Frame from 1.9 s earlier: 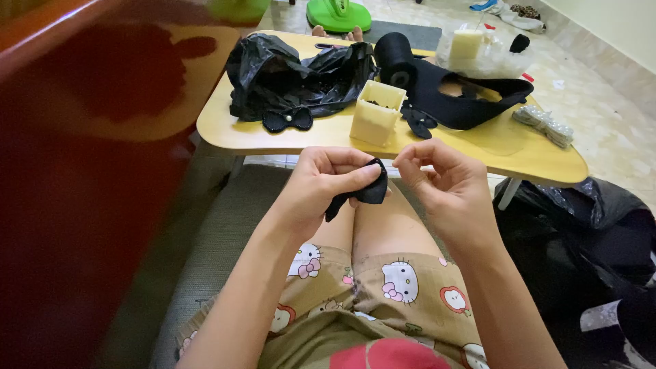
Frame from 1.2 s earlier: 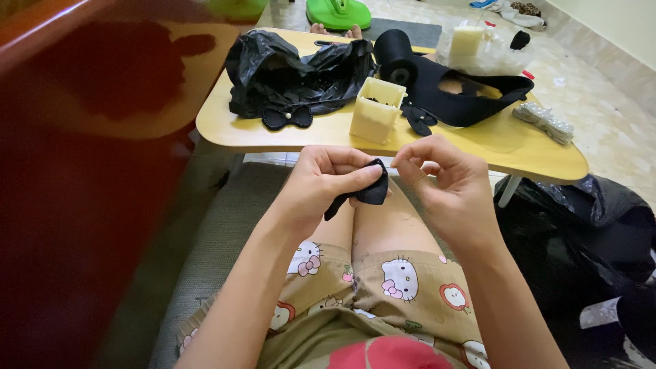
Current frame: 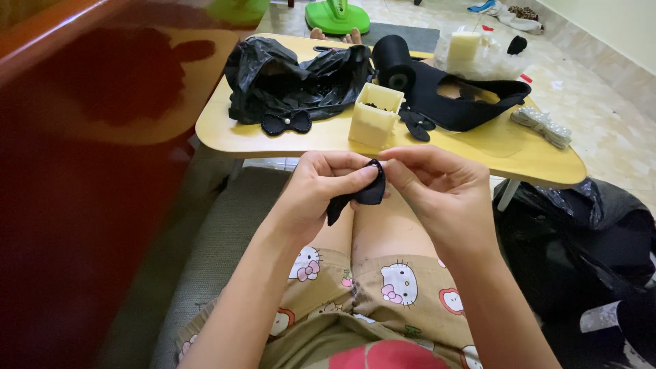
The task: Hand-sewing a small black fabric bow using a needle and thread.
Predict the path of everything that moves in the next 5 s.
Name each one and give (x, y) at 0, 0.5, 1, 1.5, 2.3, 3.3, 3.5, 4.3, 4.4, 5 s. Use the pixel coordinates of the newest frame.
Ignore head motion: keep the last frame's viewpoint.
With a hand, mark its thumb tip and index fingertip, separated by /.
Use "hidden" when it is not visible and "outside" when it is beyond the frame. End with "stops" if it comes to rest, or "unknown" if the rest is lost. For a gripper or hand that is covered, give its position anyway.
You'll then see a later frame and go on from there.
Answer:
black fabric bow with rhinestone: (360, 193) (366, 208) (350, 214) (350, 213) (351, 213) (353, 217) (349, 212) (354, 184) (358, 188) (375, 197)
sewing needle with thread: (381, 161) (373, 167) (403, 161) (386, 188) (386, 190) (384, 199) (380, 191) hidden hidden hidden
left hand: (381, 173)/(385, 171) (383, 190)/(382, 192) (370, 199)/(367, 203) (372, 198)/(370, 209) (375, 200)/(375, 206) (379, 205)/(377, 212) (376, 196)/(369, 211) (368, 158)/(367, 159) (370, 157)/(371, 157) (378, 164)/(378, 159)
right hand: (383, 161)/(386, 148) (391, 155)/(390, 162) (415, 157)/(406, 165) (394, 174)/(390, 184) (393, 177)/(388, 183) (389, 187)/(385, 194) (386, 187)/(381, 191) (373, 176)/(380, 169) (372, 174)/(379, 164) (383, 166)/(389, 160)

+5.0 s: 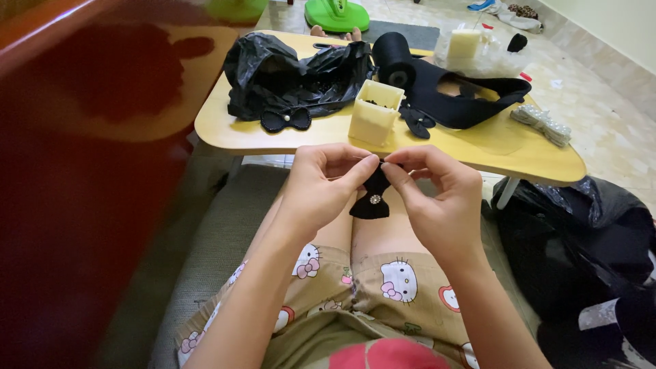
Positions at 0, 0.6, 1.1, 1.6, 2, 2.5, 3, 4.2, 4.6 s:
black fabric bow with rhinestone: (374, 195) (344, 179) (356, 197) (363, 196) (367, 195) (377, 192) (381, 191) (393, 188) (374, 197)
sewing needle with thread: hidden (456, 164) hidden hidden hidden hidden (440, 153) (447, 156) hidden
left hand: (378, 161)/(378, 157) (342, 146)/(342, 140) (362, 169)/(362, 167) (368, 162)/(370, 166) (372, 160)/(374, 163) (385, 186)/(379, 163) (394, 167)/(384, 153) (260, 156)/(262, 154) (374, 150)/(369, 158)
right hand: (382, 163)/(389, 158) (466, 151)/(468, 155) (495, 134)/(477, 147) (479, 129)/(474, 147) (390, 166)/(390, 144) (400, 162)/(397, 163) (406, 159)/(399, 157) (420, 156)/(415, 163) (397, 164)/(391, 165)

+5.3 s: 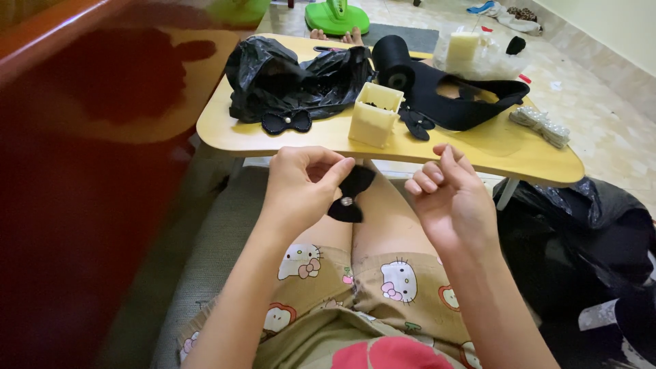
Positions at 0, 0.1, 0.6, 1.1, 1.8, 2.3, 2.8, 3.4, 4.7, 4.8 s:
black fabric bow with rhinestone: (348, 198) (339, 200) (342, 208) (386, 237) stops
cream plastic box of black beads: (375, 115) (375, 115) (375, 115) (375, 115) (375, 115) (375, 115) (381, 111) (372, 167) (346, 174) (349, 175)
left hand: (350, 165)/(351, 165) (342, 167)/(345, 169) (348, 178)/(347, 182) (376, 345)/(365, 327) (345, 189)/(351, 188) (390, 152)/(375, 139) (398, 119)/(357, 95) (392, 200)/(356, 133) (369, 198)/(331, 145) (373, 200)/(332, 143)
right hand: (445, 147)/(436, 148) (450, 148)/(442, 148) (449, 154)/(441, 151) (438, 165)/(428, 173) (457, 156)/(449, 164) (462, 151)/(449, 152) (448, 126)/(436, 132) (426, 153)/(407, 144) (373, 178)/(373, 170) (386, 169)/(386, 163)

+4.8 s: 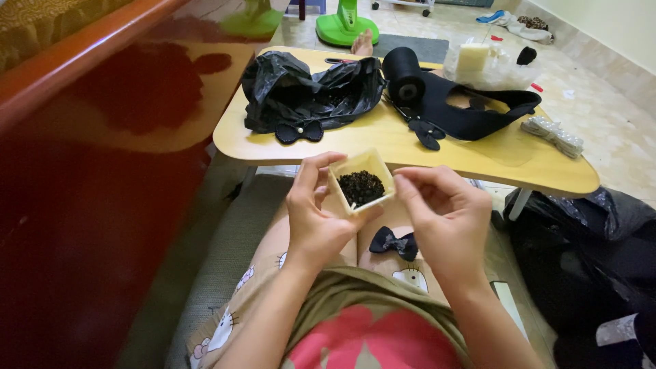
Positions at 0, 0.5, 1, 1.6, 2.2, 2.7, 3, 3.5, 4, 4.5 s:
sewing needle with thread: hidden (410, 164) (407, 162) (402, 165) (401, 165) (400, 172) (357, 195) (357, 201) (354, 204) (352, 206)
cream plastic box of black beads: (362, 182) (377, 195) (368, 185) (365, 186) (367, 187) (359, 187) (354, 192) (353, 196) stops
left hand: (384, 208)/(344, 152) (377, 202)/(365, 152) (398, 237)/(367, 152) (384, 225)/(362, 146) (387, 227)/(365, 149) (376, 217)/(346, 143) (369, 222)/(347, 153) (364, 228)/(356, 160) stops
right hand: (397, 178)/(397, 171) (407, 174)/(404, 172) (409, 172)/(407, 173) (404, 177)/(400, 177) (404, 177)/(400, 176) (404, 181)/(404, 179) (375, 191)/(370, 194) (376, 198)/(370, 203) (375, 203)/(369, 207) (368, 207)/(362, 209)

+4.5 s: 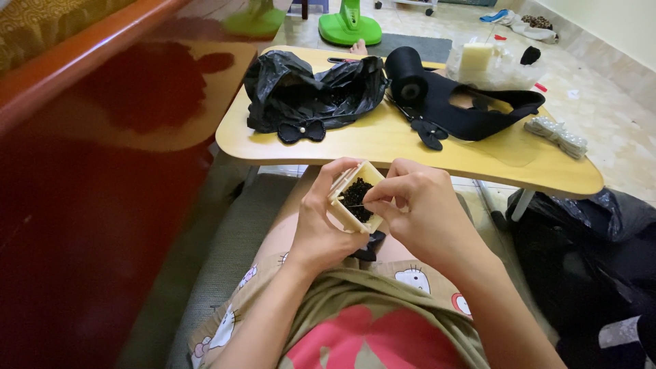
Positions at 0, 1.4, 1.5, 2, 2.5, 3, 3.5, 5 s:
sewing needle with thread: (357, 206) (361, 185) (367, 186) (350, 195) (371, 209) (379, 187) (366, 194) (369, 176)
cream plastic box of black beads: (358, 198) (357, 197) (357, 194) (354, 195) (359, 199) (360, 197) (358, 197) (339, 191)
left hand: (365, 230)/(360, 164) (365, 230)/(358, 161) (364, 227)/(353, 157) (363, 227)/(354, 158) (362, 229)/(360, 164) (362, 231)/(357, 160) (365, 228)/(356, 160) (376, 210)/(324, 166)
right hand: (373, 207)/(367, 209) (374, 197)/(367, 190) (377, 197)/(373, 191) (370, 199)/(362, 200) (391, 198)/(384, 210) (387, 188)/(384, 190) (382, 199)/(376, 199) (381, 184)/(379, 180)

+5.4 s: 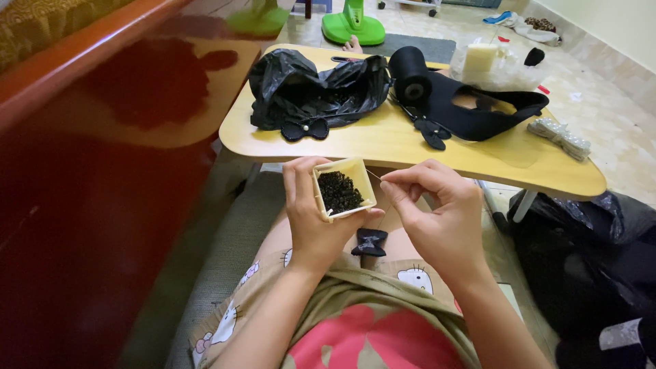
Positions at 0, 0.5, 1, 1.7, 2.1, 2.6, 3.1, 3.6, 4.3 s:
sewing needle with thread: (374, 174) (374, 174) (374, 175) (378, 173) (381, 173) (384, 172) (367, 188) (356, 208) (356, 217)
cream plastic box of black beads: (343, 189) (344, 188) (345, 189) (353, 197) (352, 198) (355, 194) (357, 206) (359, 214) (362, 217)
left hand: (379, 208)/(329, 163) (380, 210)/(330, 162) (382, 211)/(332, 165) (371, 216)/(345, 172) (372, 226)/(343, 175) (383, 233)/(353, 155) (374, 241)/(371, 177) (369, 252)/(383, 178) (367, 255)/(388, 180)
right hand: (385, 183)/(384, 178) (386, 185)/(385, 178) (386, 182)/(384, 177) (387, 188)/(383, 209) (389, 179)/(389, 170) (391, 180)/(393, 175) (379, 191)/(375, 192) (374, 210)/(365, 210) (375, 219)/(369, 223)

